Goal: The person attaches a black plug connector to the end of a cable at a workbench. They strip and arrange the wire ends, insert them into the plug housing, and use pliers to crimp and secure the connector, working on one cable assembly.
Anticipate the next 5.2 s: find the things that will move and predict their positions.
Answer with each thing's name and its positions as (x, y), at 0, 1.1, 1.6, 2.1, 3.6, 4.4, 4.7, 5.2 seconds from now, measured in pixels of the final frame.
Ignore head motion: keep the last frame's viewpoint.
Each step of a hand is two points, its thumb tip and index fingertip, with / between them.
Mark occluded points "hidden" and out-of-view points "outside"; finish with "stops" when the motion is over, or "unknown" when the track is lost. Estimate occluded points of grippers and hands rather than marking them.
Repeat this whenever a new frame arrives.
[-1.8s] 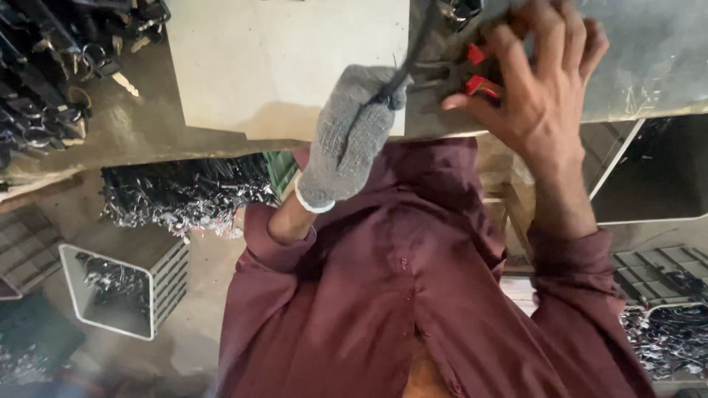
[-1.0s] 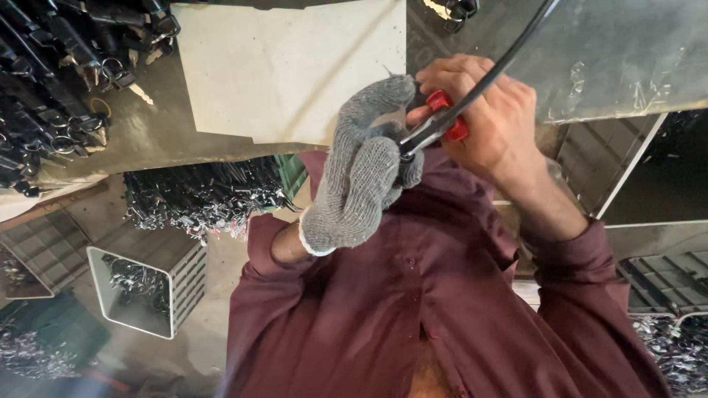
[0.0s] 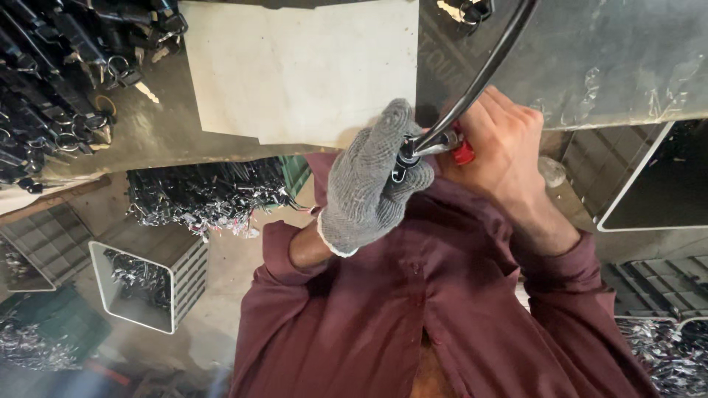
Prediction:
red-handled needle-nose pliers: (454, 144) (450, 145) (472, 64) (473, 52) stops
black key switch with cable: (420, 144) (432, 168) (211, 98) hidden hidden hidden hidden hidden
black key switch with cable: hidden hidden hidden (421, 8) (517, 242) (397, 119) (391, 131) (393, 132)
left hand: (425, 169)/(396, 108) (414, 191)/(430, 136) (246, 105)/(197, 47) (419, 75)/(387, 7) (498, 250)/(511, 243) (386, 134)/(377, 106) (402, 140)/(393, 111) (418, 143)/(394, 77)
right hand: (433, 139)/(450, 116) (412, 132)/(441, 116) (465, 73)/(486, 49) unknown

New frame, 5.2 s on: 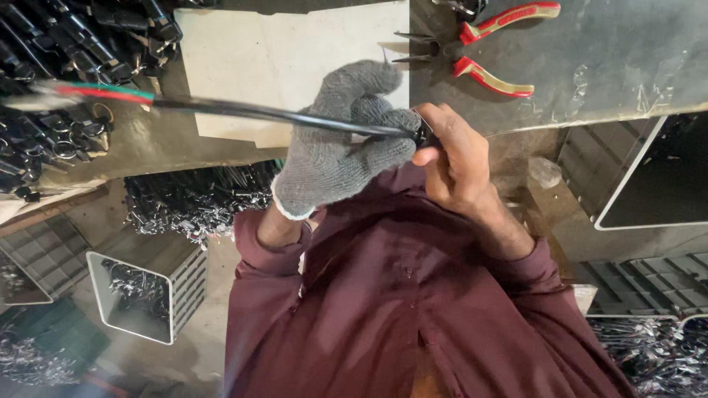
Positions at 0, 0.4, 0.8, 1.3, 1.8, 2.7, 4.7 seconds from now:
red-handled needle-nose pliers: (460, 52) (460, 52) (460, 52) (460, 52) (529, 99) (441, 135) hidden
black key switch with cable: (387, 132) (400, 123) (393, 182) (376, 86) (417, 125) (406, 140) hidden
left hand: (412, 142)/(386, 77) (419, 154)/(417, 131) (406, 184)/(416, 158) (379, 115)/(387, 77) (392, 149)/(409, 123) (416, 165)/(380, 102) (399, 84)/(328, 29)
right hand: (414, 144)/(417, 110) (423, 140)/(411, 137) (418, 182)/(388, 163) (396, 141)/(435, 68) (448, 129)/(463, 106) (428, 134)/(435, 108) unknown

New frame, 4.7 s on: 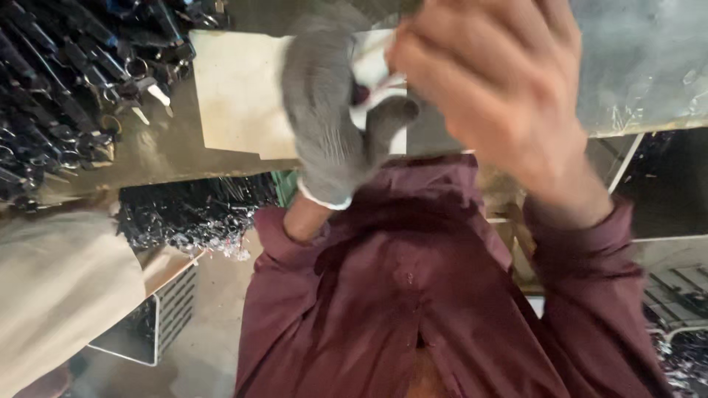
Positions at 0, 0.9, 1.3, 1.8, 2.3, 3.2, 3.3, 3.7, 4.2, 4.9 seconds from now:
red-handled needle-nose pliers: hidden (468, 73) (468, 73) (468, 73) (468, 73) (468, 73) (468, 73) (468, 73) (473, 75) (447, 139)
black key switch with cable: (374, 88) (348, 157) (511, 229) (387, 89) (381, 128) (392, 131) (387, 131) (384, 122) (369, 98) (420, 161)
left hand: (398, 101)/(335, 51) (360, 159)/(354, 139) (501, 251)/(511, 232) (381, 120)/(390, 89) (401, 149)/(380, 109) (412, 165)/(415, 139) (406, 171)/(413, 142) (404, 147)/(408, 141) (368, 119)/(375, 92) (424, 193)/(407, 107)

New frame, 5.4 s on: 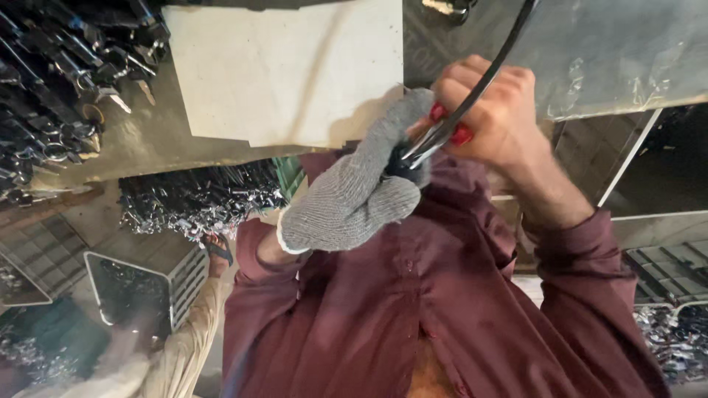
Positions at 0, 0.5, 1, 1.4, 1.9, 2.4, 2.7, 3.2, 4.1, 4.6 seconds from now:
red-handled needle-nose pliers: (444, 128) (450, 133) (447, 134) (449, 132) (474, 42) stops
black key switch with cable: (420, 153) (418, 135) (426, 125) (431, 155) hidden hidden hidden hidden hidden hidden
black key switch with cable: hidden hidden hidden hidden hidden (290, 27) (461, 66) (350, 167) (467, 199) (419, 110)
left hand: (417, 189)/(415, 100) (422, 154)/(398, 98) (413, 155)/(403, 96) (417, 176)/(421, 117) (183, 40)/(72, 1) (355, 63)/outside (411, 134)/(418, 103) (304, 124)/(327, 109) (475, 247)/(484, 181) (397, 142)/(430, 129)
right hand: (416, 117)/(449, 105) (420, 118)/(454, 111) (426, 126)/(447, 103) (421, 126)/(441, 104) (454, 45)/(470, 9) unknown

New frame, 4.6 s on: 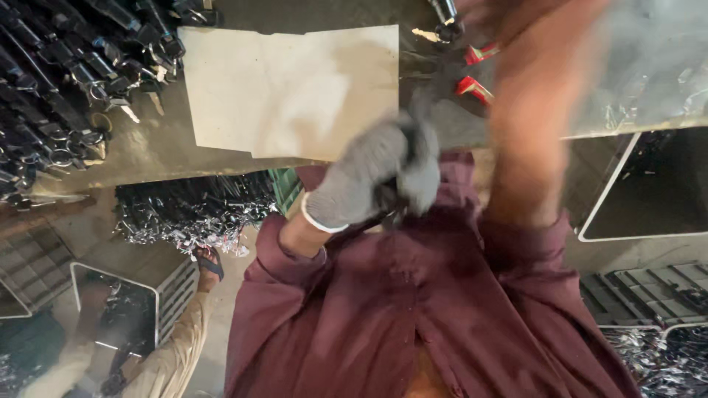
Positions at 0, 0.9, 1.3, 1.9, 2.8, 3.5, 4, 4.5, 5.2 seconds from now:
red-handled needle-nose pliers: (466, 73) (466, 73) (466, 73) (466, 73) (466, 73) (420, 135) (419, 142) (429, 146) (440, 155)
black key switch with cable: (412, 127) (381, 134) (388, 124) (399, 121) (360, 86) (406, 162) (390, 149) (401, 132) (414, 165)
left hand: (391, 156)/(422, 145) (410, 144)/(397, 117) (415, 148)/(399, 112) (408, 151)/(416, 120) (371, 111)/(378, 82) (386, 169)/(377, 110) (401, 179)/(374, 113) (393, 152)/(374, 113) (399, 191)/(409, 134)

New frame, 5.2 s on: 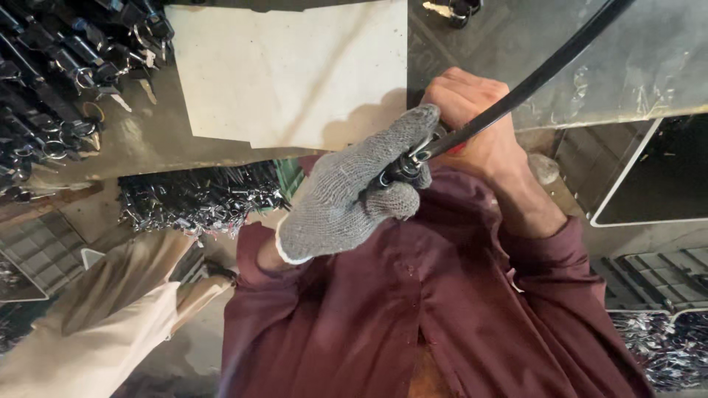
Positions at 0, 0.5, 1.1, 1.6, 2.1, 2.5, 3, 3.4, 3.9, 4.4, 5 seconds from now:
red-handled needle-nose pliers: (451, 144) (483, 50) stops
black key switch with cable: hidden hidden (391, 18) (477, 79) (359, 149) (514, 222) (342, 88) (383, 141) (377, 135) (385, 104) (387, 115)
left hand: (408, 184)/(419, 123) (161, 49)/outside (400, 59)/outside (390, 151)/(388, 132) (334, 140)/(333, 129) (472, 237)/(484, 217) (318, 119)/(352, 100) (374, 150)/(373, 117) (400, 137)/(386, 88) (406, 126)/(379, 72) (414, 152)/(419, 117)
right hand: (416, 135)/(440, 116) (446, 41)/(465, 20) (441, 22)/(427, 0) (443, 124)/(416, 133) (354, 162)/(372, 146) outside/(619, 266) (539, 25)/outside (425, 142)/(399, 117) (420, 132)/(412, 101) (415, 131)/(415, 99) (419, 135)/(413, 138)

